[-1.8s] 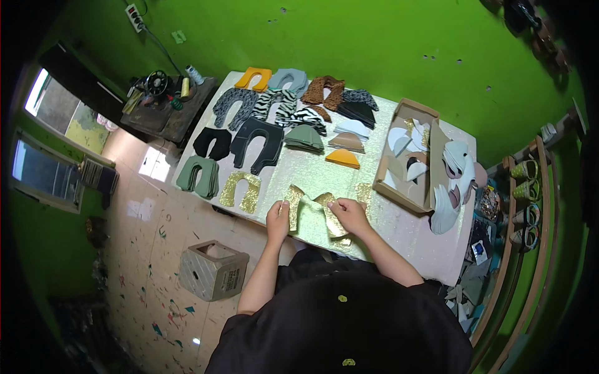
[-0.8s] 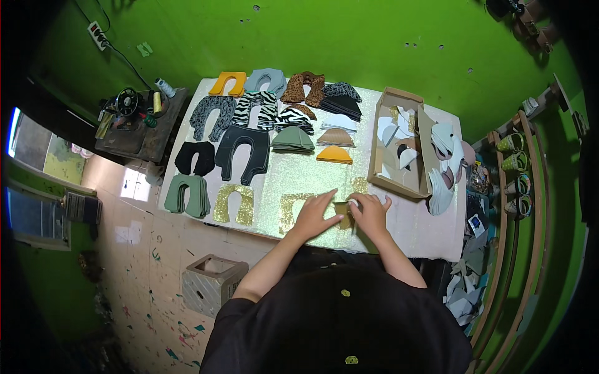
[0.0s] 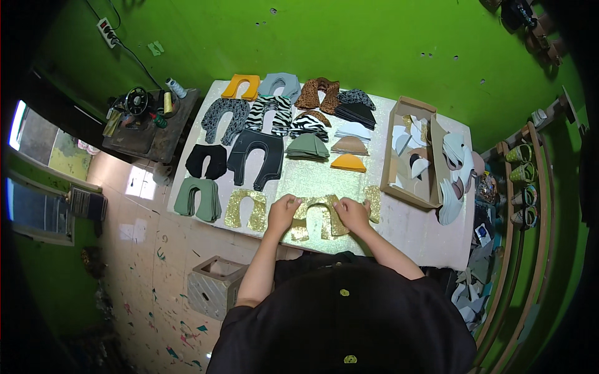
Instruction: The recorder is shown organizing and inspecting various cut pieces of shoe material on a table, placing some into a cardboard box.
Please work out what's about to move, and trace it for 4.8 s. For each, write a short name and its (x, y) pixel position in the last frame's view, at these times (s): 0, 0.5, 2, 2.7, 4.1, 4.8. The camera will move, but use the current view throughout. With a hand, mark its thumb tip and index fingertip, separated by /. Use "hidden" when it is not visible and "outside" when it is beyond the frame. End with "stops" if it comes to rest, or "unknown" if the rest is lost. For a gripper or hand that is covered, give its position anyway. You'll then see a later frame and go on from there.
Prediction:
gold glitter U-shaped shoe piece: (321, 203) (315, 206) (301, 213) hidden hidden hidden
gold glitter U-shaped shoe piece: (373, 201) (373, 201) (338, 219) (307, 198) (315, 206) (315, 206)
left hand: (302, 201)/(297, 203) (302, 204)/(294, 207) (339, 212)/(339, 207) (310, 211)/(308, 195) (307, 207)/(298, 205) (311, 221)/(297, 195)
right hand: (335, 206)/(340, 208) (328, 211)/(334, 217) (346, 224)/(343, 197) (318, 205)/(318, 194) (331, 212)/(340, 207) (325, 220)/(344, 203)

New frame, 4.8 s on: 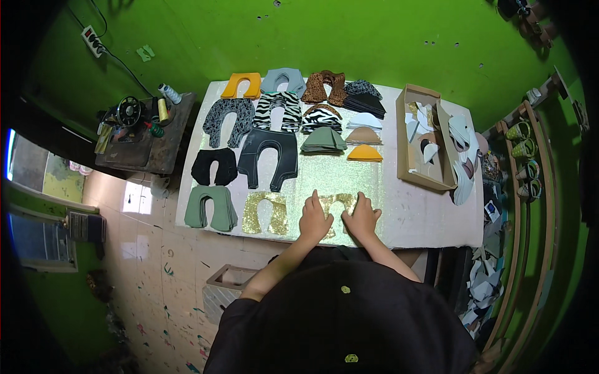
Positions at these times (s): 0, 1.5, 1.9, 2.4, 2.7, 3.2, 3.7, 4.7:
gold glitter U-shaped shoe piece: (337, 201) (269, 203) (267, 202) (274, 210) stops
left hand: (332, 217)/(315, 191) (267, 216)/(263, 208) (261, 214)/(241, 201) (268, 206)/(263, 188) (268, 202)/(266, 191) (271, 197)/(271, 182) (414, 188)/(420, 175) (426, 131)/(420, 112)
right hand: (345, 214)/(362, 195) (289, 203)/(292, 203) (283, 213)/(290, 193) (287, 222)/(291, 194) (296, 220)/(295, 200) (346, 205)/(349, 189) (436, 171)/(439, 160) (443, 162)/(453, 146)

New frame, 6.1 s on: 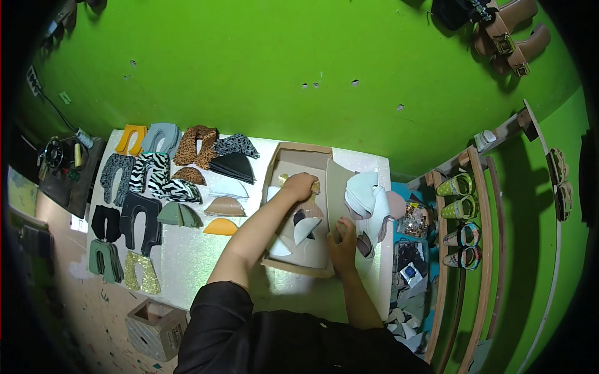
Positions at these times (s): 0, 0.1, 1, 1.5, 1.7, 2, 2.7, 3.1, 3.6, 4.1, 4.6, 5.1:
gold glitter U-shaped shoe piece: (314, 187) (311, 184) (294, 207) (288, 209) (283, 217) (285, 230) (222, 259) (228, 286) (219, 299) (188, 263) (161, 273) (147, 267)
gold glitter U-shaped shoe piece: hidden hidden (285, 232) (286, 238) (282, 244) (282, 255) (258, 290) (262, 294) (267, 300) (273, 305) stops
left hand: (312, 190)/(314, 186) (311, 190)/(312, 183) (281, 199)/(283, 186) (265, 200)/(268, 190) (261, 207)/(265, 198) (260, 220)/(267, 209) (205, 253)/(208, 244) (219, 277)/(216, 257) (231, 301)/(213, 261) (190, 278)/(186, 260) (165, 276)/(169, 268) (145, 264)/(148, 260)
right hand: (331, 236)/(341, 220) (328, 236)/(337, 221) (305, 248)/(319, 227) (303, 242)/(307, 231) (304, 242)/(329, 215) (285, 261)/(293, 234) (276, 292)/(277, 286) (245, 300)/(248, 272) (233, 297)/(223, 281) (197, 273)/(197, 263) (192, 278)/(191, 253) (174, 297)/(162, 282)

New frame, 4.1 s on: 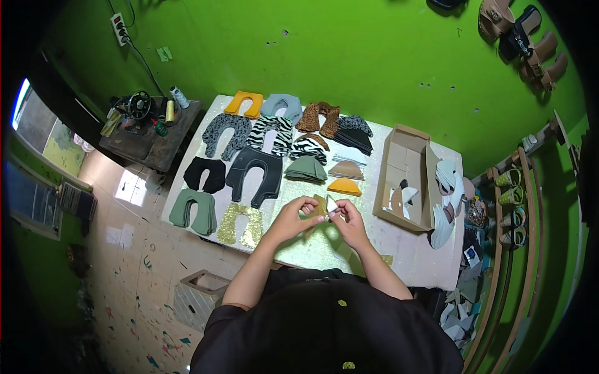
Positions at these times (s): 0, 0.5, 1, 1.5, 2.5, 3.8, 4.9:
gold glitter U-shaped shoe piece: (323, 207) (291, 215) (281, 205) (286, 186) (301, 209) (316, 214) (298, 219)
gold glitter U-shaped shoe piece: (385, 262) (385, 262) (385, 262) (385, 262) (385, 262) (385, 262) (341, 231)
left hand: (322, 220)/(317, 206) (296, 218)/(300, 211) (280, 203)/(283, 199) (282, 185)/(288, 185) (297, 209)/(290, 194) (296, 215)/(295, 217) (330, 242)/(333, 227)
right hand: (330, 216)/(331, 208) (321, 222)/(328, 196) (302, 238)/(293, 223) (301, 209)/(307, 182) (308, 210)/(309, 200) (333, 213)/(333, 211) (344, 233)/(359, 215)

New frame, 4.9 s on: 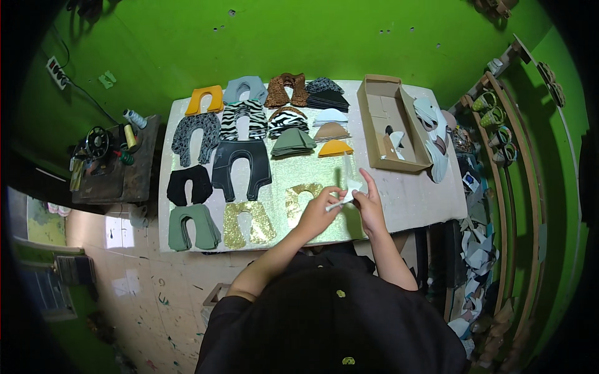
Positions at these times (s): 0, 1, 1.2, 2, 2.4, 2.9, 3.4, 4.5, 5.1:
gold glitter U-shaped shoe piece: (348, 194) (305, 191) (307, 193) (231, 220) (243, 213) (243, 211) (248, 213) (242, 217) (242, 217)
left hand: (343, 207)/(341, 191) (303, 199)/(292, 178) (307, 197)/(302, 185) (232, 225)/(226, 210) (234, 209)/(227, 198) (243, 216)/(223, 202) (245, 212)/(236, 197) (355, 186)/(356, 169) (380, 180)/(384, 162)
right hand: (354, 194)/(361, 172) (322, 198)/(328, 187) (315, 200)/(319, 180) (256, 213)/(254, 216) (261, 207)/(265, 205) (257, 214)/(261, 196) (262, 225)/(259, 209) (397, 155)/(397, 151) (386, 153)/(380, 146)

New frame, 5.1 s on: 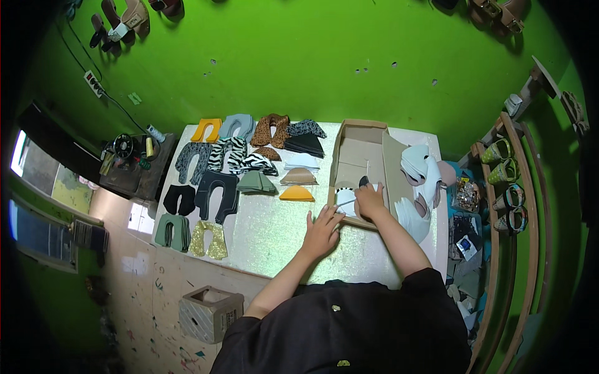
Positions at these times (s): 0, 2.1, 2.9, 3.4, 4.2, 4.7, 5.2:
tan half-moon shoe piece: (359, 205) (360, 221) (295, 176) stops
white half-moon shoe piece: hidden (321, 249) (318, 254) (272, 231) (294, 159) (299, 162) (299, 161)
left hand: (336, 233)/(343, 215) (302, 254)/(297, 241) (316, 258)/(312, 252) (271, 233)/(271, 228) (268, 192)/(265, 185) (267, 198)/(264, 190) (334, 234)/(344, 217)
right hand: (361, 205)/(356, 196) (376, 218)/(377, 213) (303, 171)/(304, 171) (312, 176)/(315, 173) (304, 161)/(308, 159) (312, 164)/(319, 155) (365, 199)/(363, 189)

